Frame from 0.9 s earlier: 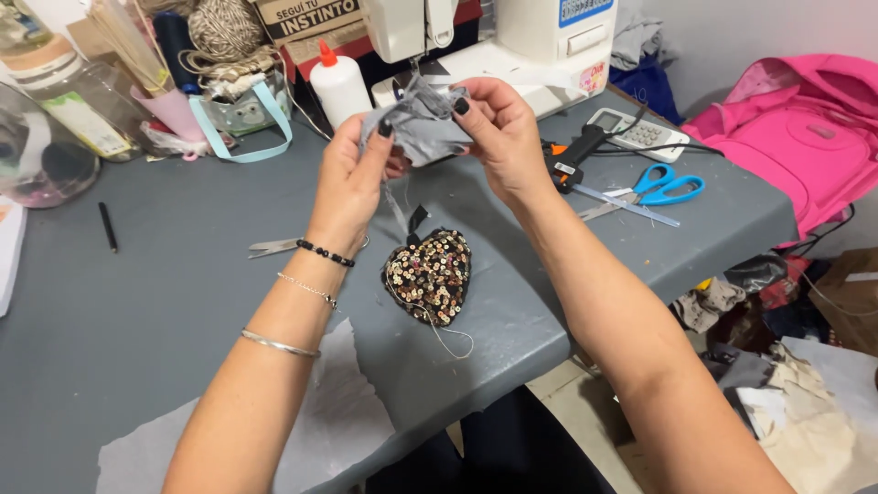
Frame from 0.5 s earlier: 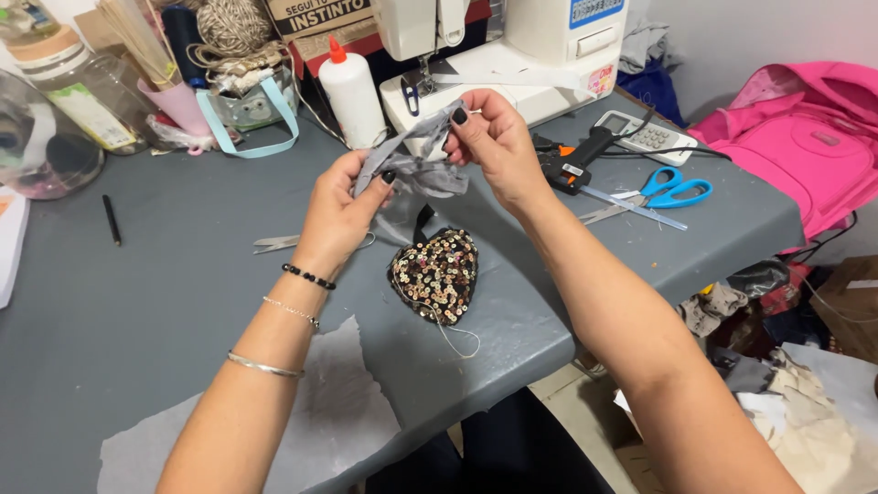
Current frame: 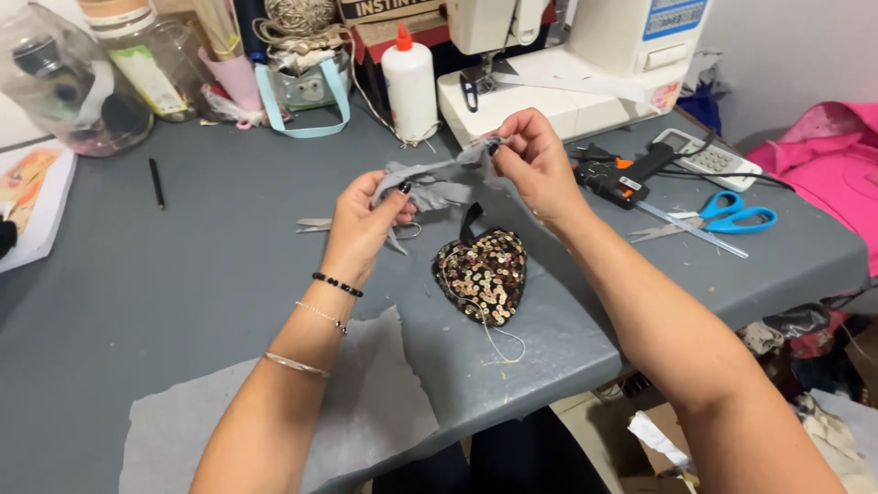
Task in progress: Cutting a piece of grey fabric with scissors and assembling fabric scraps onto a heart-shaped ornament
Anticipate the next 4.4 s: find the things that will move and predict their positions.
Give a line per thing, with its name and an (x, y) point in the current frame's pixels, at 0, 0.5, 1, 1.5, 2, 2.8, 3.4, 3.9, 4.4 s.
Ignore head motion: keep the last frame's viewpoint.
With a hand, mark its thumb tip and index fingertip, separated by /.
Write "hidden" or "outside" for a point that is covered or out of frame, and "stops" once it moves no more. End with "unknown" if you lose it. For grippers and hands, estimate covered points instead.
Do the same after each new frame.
bunch of grey fabric scraps: (436, 181) (435, 208) (448, 187) (453, 184) (452, 181) (439, 205) (415, 175) (443, 187) (392, 178)
left hand: (405, 190)/(402, 178) (439, 198)/(432, 177) (416, 177)/(419, 171) (439, 194)/(432, 164) (444, 198)/(427, 169) (440, 186)/(445, 143) (386, 157)/(407, 114) (454, 206)/(441, 134) (397, 162)/(407, 157)
right hand: (492, 150)/(499, 136) (456, 199)/(465, 185) (462, 186)/(463, 162) (458, 188)/(460, 169) (464, 174)/(464, 156) (455, 198)/(452, 164) (430, 239)/(427, 230) (463, 183)/(455, 163) (456, 186)/(456, 159)

